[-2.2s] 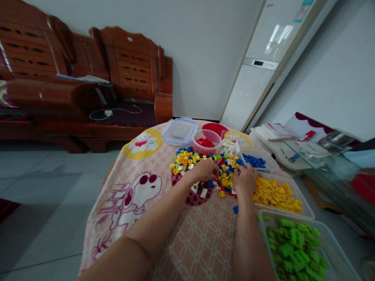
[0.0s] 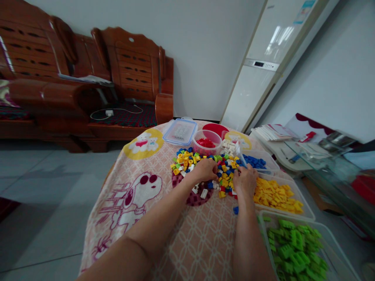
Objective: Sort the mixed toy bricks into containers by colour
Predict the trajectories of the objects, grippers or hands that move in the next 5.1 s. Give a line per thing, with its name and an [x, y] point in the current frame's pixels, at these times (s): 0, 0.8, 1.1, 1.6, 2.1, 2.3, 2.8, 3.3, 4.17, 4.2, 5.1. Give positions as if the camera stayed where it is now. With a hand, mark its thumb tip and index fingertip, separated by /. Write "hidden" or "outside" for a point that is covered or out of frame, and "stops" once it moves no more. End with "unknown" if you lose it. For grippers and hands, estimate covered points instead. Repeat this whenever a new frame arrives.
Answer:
small red toy brick: [216, 178] [203, 142] hidden hidden hidden hidden hidden hidden hidden hidden hidden
small red toy brick: hidden hidden hidden hidden hidden hidden [218, 181] [211, 158] [204, 143] [204, 143] hidden
left hand: [216, 178]/[215, 174] [205, 146]/[203, 142] [213, 156]/[215, 155] [216, 174]/[220, 175] [216, 179]/[218, 179] [216, 180]/[216, 179] [215, 179]/[216, 179] [213, 160]/[213, 161] [205, 145]/[204, 142] [205, 145]/[204, 142] [214, 154]/[217, 151]

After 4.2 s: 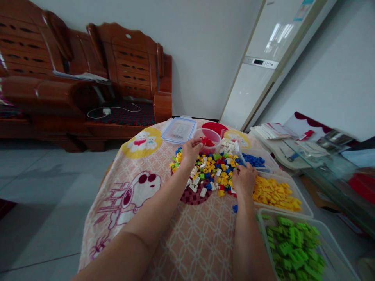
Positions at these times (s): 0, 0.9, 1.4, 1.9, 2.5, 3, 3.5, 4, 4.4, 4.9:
small red toy brick: hidden hidden hidden [222, 187] [222, 187] [222, 187] [223, 185] [201, 142] hidden hidden
left hand: [204, 144]/[203, 141] [213, 153]/[217, 149] [239, 198]/[239, 189] [216, 172]/[217, 172] [194, 164]/[200, 164] [218, 176]/[222, 176] [223, 179]/[225, 177] [205, 145]/[203, 142] [212, 154]/[214, 152] [217, 188]/[223, 190]
right hand: [237, 169]/[236, 167] [242, 166]/[239, 164] [255, 164]/[246, 163] [252, 164]/[244, 164] [249, 164]/[242, 164] stops

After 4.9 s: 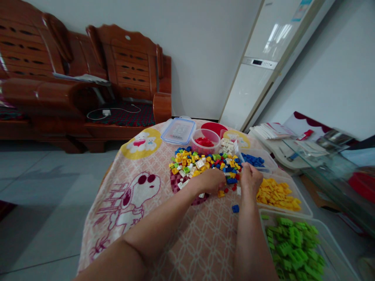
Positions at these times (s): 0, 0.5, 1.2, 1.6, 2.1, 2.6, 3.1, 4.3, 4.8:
small red toy brick: [217, 189] [216, 168] [208, 148] [205, 142] hidden hidden hidden hidden hidden
small red toy brick: [234, 188] [234, 188] [234, 188] [234, 188] hidden hidden hidden [228, 182] [202, 148]
left hand: [216, 189]/[223, 190] [216, 175]/[217, 172] [211, 151]/[208, 149] [209, 149]/[208, 141] [237, 191]/[242, 183] [234, 188]/[235, 185] [228, 187]/[231, 183] [228, 183]/[230, 183] [202, 149]/[203, 148]

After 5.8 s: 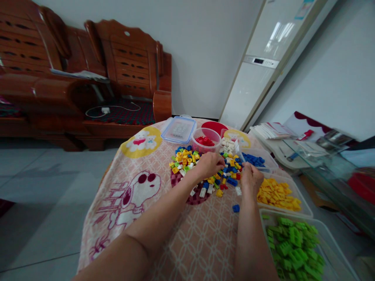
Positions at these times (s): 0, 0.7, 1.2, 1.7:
small red toy brick: [223, 187] [225, 186] [208, 147] [203, 141]
left hand: [221, 166]/[224, 167] [227, 184]/[227, 185] [212, 149]/[211, 150] [204, 144]/[203, 142]

